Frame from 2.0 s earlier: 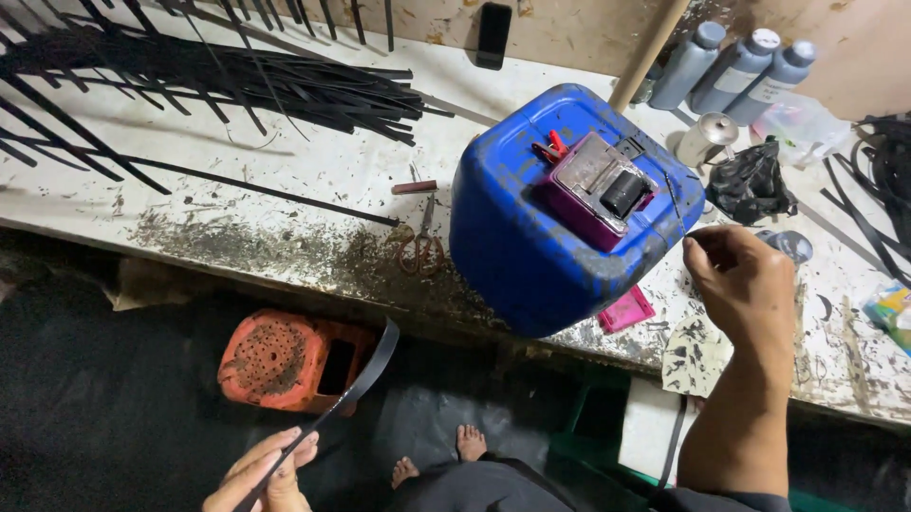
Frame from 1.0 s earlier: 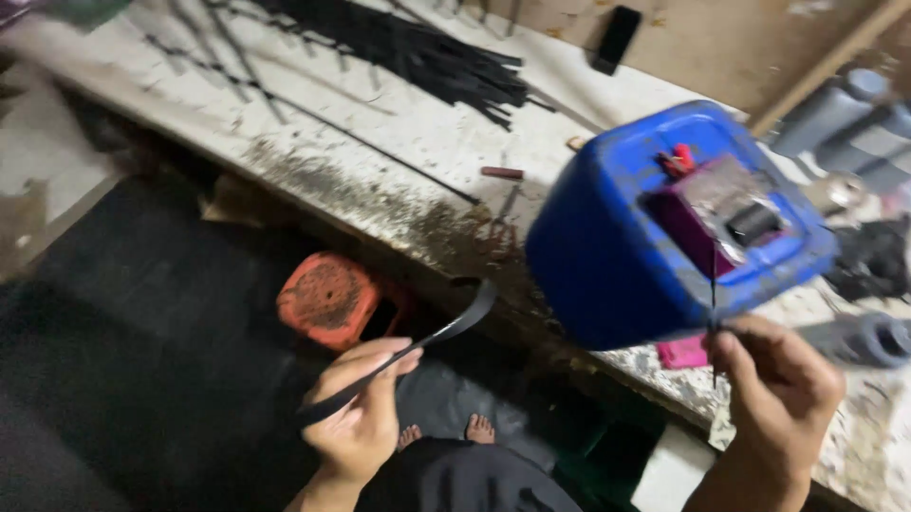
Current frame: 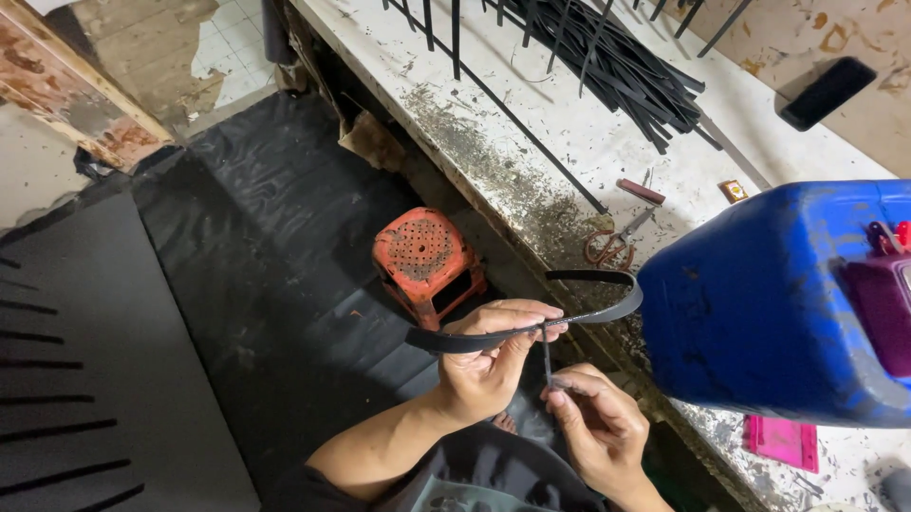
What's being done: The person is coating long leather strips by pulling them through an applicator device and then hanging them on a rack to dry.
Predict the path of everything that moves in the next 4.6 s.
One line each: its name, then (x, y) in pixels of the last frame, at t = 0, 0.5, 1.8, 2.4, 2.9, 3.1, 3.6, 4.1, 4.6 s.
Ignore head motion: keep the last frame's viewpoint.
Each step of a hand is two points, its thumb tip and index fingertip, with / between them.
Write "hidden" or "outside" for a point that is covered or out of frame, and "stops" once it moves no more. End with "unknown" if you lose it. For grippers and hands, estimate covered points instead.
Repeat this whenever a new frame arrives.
black leather strip: (541, 326) (545, 325) (532, 342) (535, 342) (535, 339) (535, 339) (536, 343) (532, 351) (538, 351)
thin metal rod tool: (547, 360) (548, 359) (575, 326) (572, 322) (574, 321) (585, 321) (576, 326) (577, 330) (641, 336)
left hand: (531, 334)/(537, 324) (529, 335)/(535, 325) (519, 344)/(524, 337) (519, 344)/(523, 334) (518, 340)/(523, 333) (515, 341)/(523, 333) (517, 344)/(521, 337) (511, 351)/(518, 343) (513, 352)/(519, 342)
right hand: (553, 393)/(548, 384) (550, 393)/(549, 379) (622, 322)/(594, 321) (627, 317)/(598, 316) (628, 316)/(598, 311) (643, 312)/(613, 309) (636, 315)/(600, 314) (634, 322)/(603, 319) (699, 338)/(674, 336)

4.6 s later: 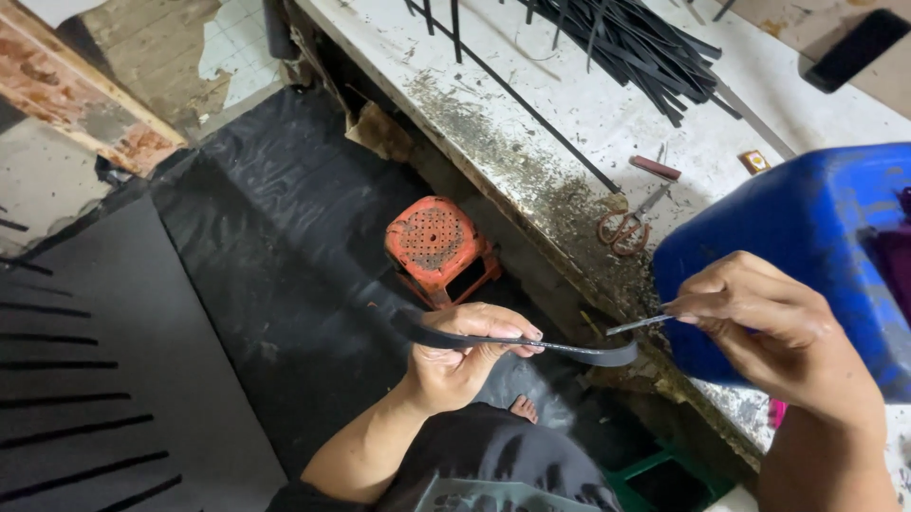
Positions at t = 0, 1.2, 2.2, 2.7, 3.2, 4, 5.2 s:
black leather strip: (534, 343) (538, 339) (518, 347) (526, 345) (539, 332) (522, 303) (506, 278)
thin metal rod tool: (643, 323) (583, 320) (857, 358) outside hidden hidden hidden
left hand: (509, 345)/(515, 335) (521, 340)/(524, 330) (504, 342)/(507, 334) (505, 335)/(508, 330) (527, 327)/(527, 321) (481, 306)/(488, 294) (489, 297)/(487, 279)
right hand: (703, 323)/(677, 321) (648, 303)/(613, 304) (861, 369)/(873, 368) outside outside/(900, 396) (572, 303)/(568, 301) (550, 262)/(556, 263)

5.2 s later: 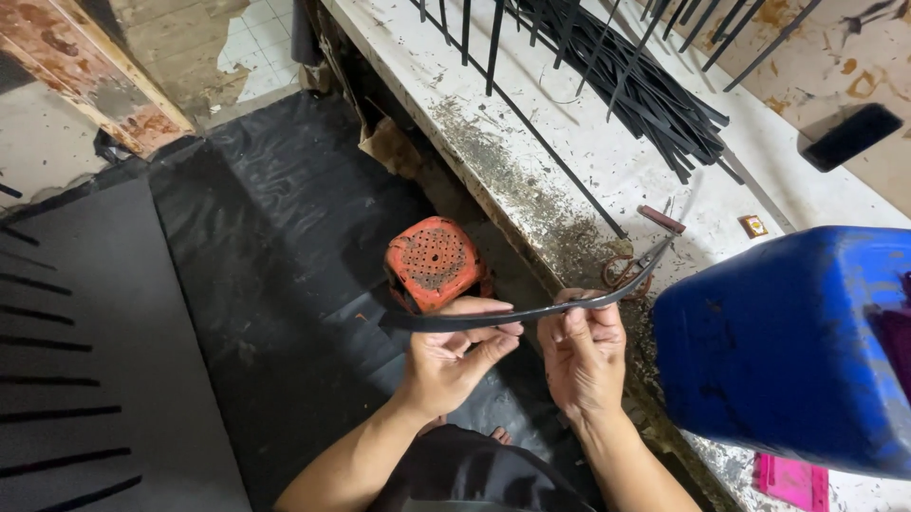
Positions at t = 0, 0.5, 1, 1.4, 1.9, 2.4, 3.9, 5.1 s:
black leather strip: (530, 314) (529, 317) (530, 321) (521, 319) (521, 316) (503, 315) (489, 311) (456, 317)
left hand: (516, 331)/(516, 313) (518, 320)/(524, 318) (511, 323)/(517, 321) (510, 326)/(510, 319) (497, 335)/(497, 313) (487, 328)/(493, 320) (445, 326)/(451, 318) (406, 332)/(412, 328)
right hand: (572, 303)/(577, 305) (560, 310)/(566, 312) (555, 314)/(566, 314) (541, 316)/(551, 317) (564, 314)/(567, 313) (593, 310)/(590, 306) (681, 297)/(686, 297) (637, 319)/(645, 322)

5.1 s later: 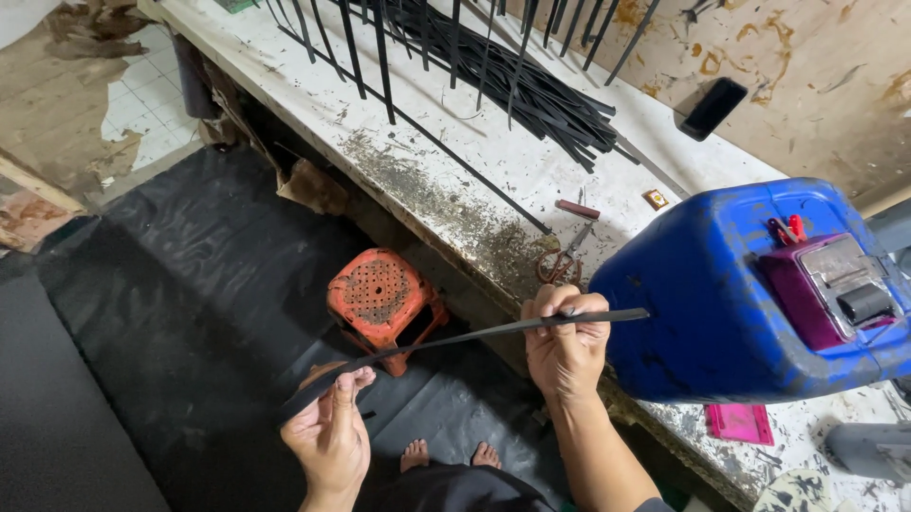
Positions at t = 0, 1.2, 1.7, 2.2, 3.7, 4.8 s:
black leather strip: (391, 353) (395, 408) outside outside hidden hidden
left hand: (348, 379)/(353, 374) (413, 437)/(407, 432) outside outside unknown
right hand: (559, 315)/(566, 316) (473, 341)/(488, 342) (561, 483)/(573, 483) outside unknown

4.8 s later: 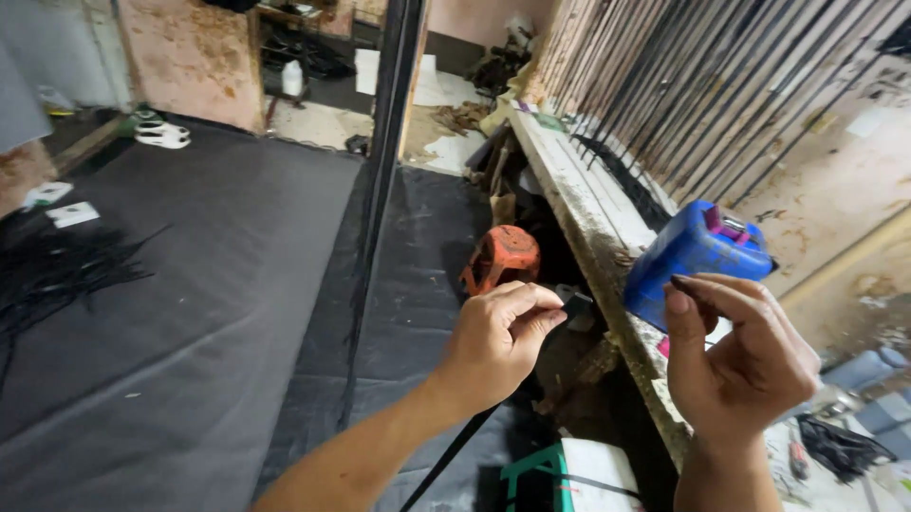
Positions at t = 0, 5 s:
black leather strip: (464, 437) (475, 213)
left hand: (561, 314)/(563, 314) (524, 49)/outside

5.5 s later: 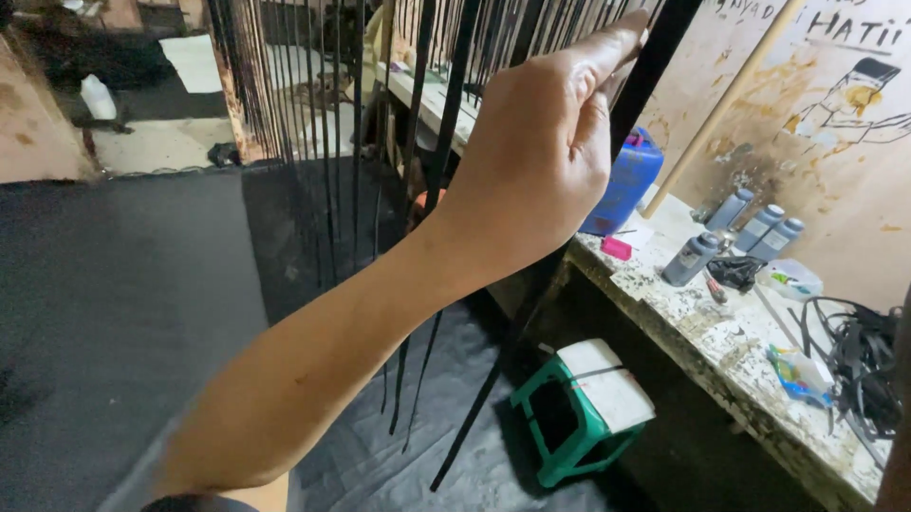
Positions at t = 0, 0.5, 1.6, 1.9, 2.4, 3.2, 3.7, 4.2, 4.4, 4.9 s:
black leather strip: (552, 267) (608, 193) hidden hidden hidden hidden hidden hidden hidden hidden
left hand: (601, 99)/(635, 22) (539, 368)/(585, 310) (749, 384)/(740, 359) (713, 310)/(708, 295) (623, 224)/(621, 219) (544, 168)/(545, 165) (521, 148)/(524, 146) (521, 139)/(524, 139) (522, 137)/(525, 137) (528, 124)/(531, 124)

